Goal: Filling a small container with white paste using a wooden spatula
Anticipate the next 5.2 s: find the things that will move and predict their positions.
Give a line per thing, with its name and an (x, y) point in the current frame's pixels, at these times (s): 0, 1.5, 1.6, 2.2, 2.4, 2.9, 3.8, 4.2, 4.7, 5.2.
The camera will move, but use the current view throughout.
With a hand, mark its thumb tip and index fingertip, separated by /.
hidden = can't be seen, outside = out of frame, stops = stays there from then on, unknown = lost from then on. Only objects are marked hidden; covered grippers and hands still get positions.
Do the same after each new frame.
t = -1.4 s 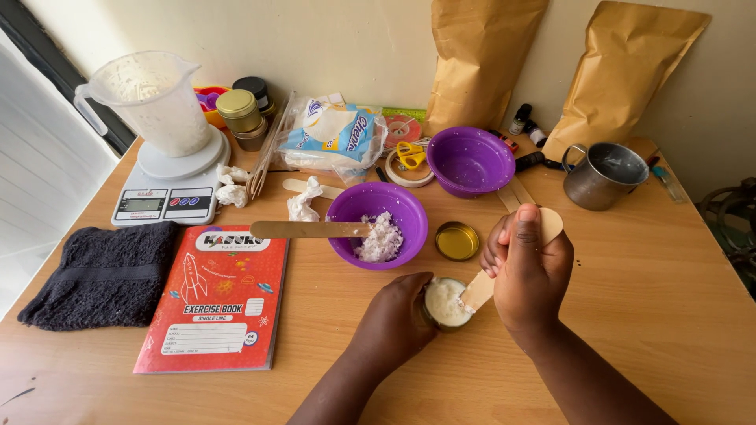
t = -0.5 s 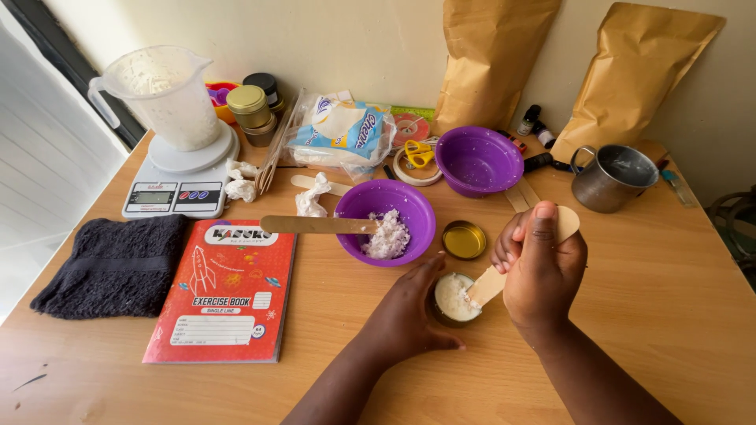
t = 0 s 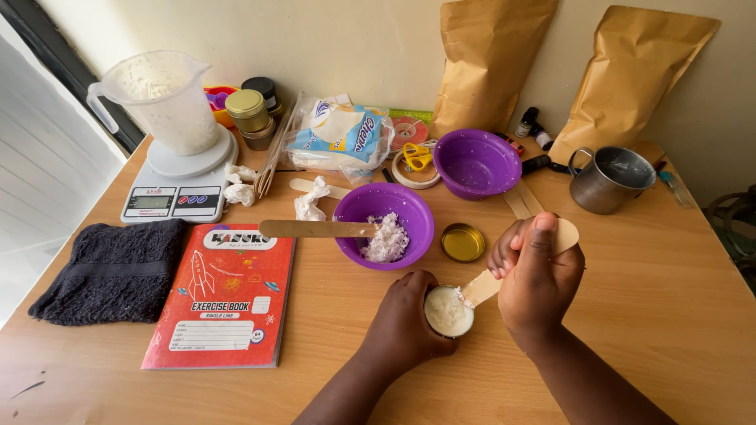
small round tin of white paste: (448, 312) (452, 314) (452, 314) (454, 317) (455, 318) (457, 324) (406, 215) (394, 194) (378, 197) (384, 203)
light wooden spatula: (519, 263) (508, 260) (512, 263) (516, 258) (519, 254) (503, 248) (506, 227) (479, 206) (465, 228) (469, 227)
left hand: (454, 342)/(437, 295) (450, 347)/(452, 293) (445, 346)/(451, 290) (450, 351)/(446, 297) (450, 353)/(452, 298) (443, 358)/(461, 305) (394, 239)/(405, 188) (373, 206)/(398, 167) (365, 215)/(374, 171) (372, 209)/(388, 184)
right hand: (548, 217)/(519, 252) (534, 219)/(511, 252) (541, 221)/(516, 254) (544, 200)/(521, 240) (549, 193)/(526, 230) (529, 184)/(513, 220) (513, 209)/(482, 208) (458, 194)/(446, 190) (444, 224)/(442, 222) (447, 221)/(447, 225)

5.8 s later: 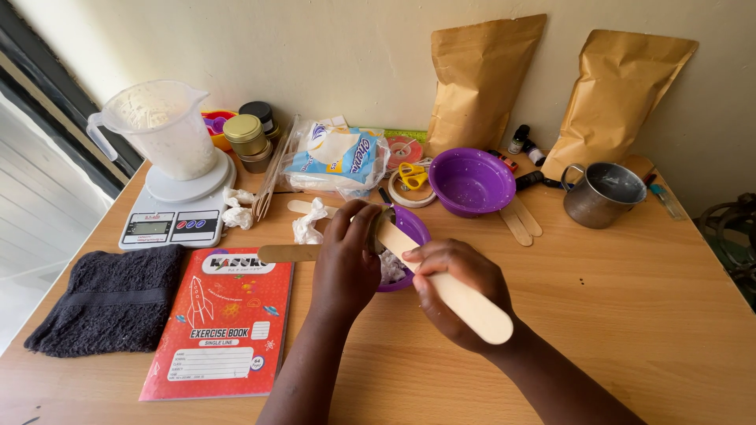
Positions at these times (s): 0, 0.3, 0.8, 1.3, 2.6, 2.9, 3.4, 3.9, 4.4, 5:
small round tin of white paste: (380, 229) (386, 229) (390, 224) (386, 222) (356, 211) (358, 218) (372, 225) (371, 226) (369, 227) (376, 232)
light wooden spatula: (443, 280) (446, 273) (479, 241) (446, 273) (458, 238) (475, 244) (419, 284) (430, 271) (421, 276) (449, 259)
left hand: (363, 241)/(378, 206) (373, 237)/(387, 214) (385, 233)/(396, 219) (370, 233)/(387, 215) (378, 231)/(332, 200) (366, 236)/(337, 201) (378, 252)/(358, 207) (366, 255)/(359, 208) (362, 253)/(359, 210) (364, 252)/(371, 214)
right hand: (418, 277)/(418, 273) (414, 268)/(418, 266) (453, 227)/(448, 234) (419, 272)/(421, 257) (450, 226)/(452, 220) (459, 238)/(469, 218) (414, 283)/(393, 274) (423, 276)/(422, 273) (417, 282)/(414, 280) (438, 259)/(446, 252)

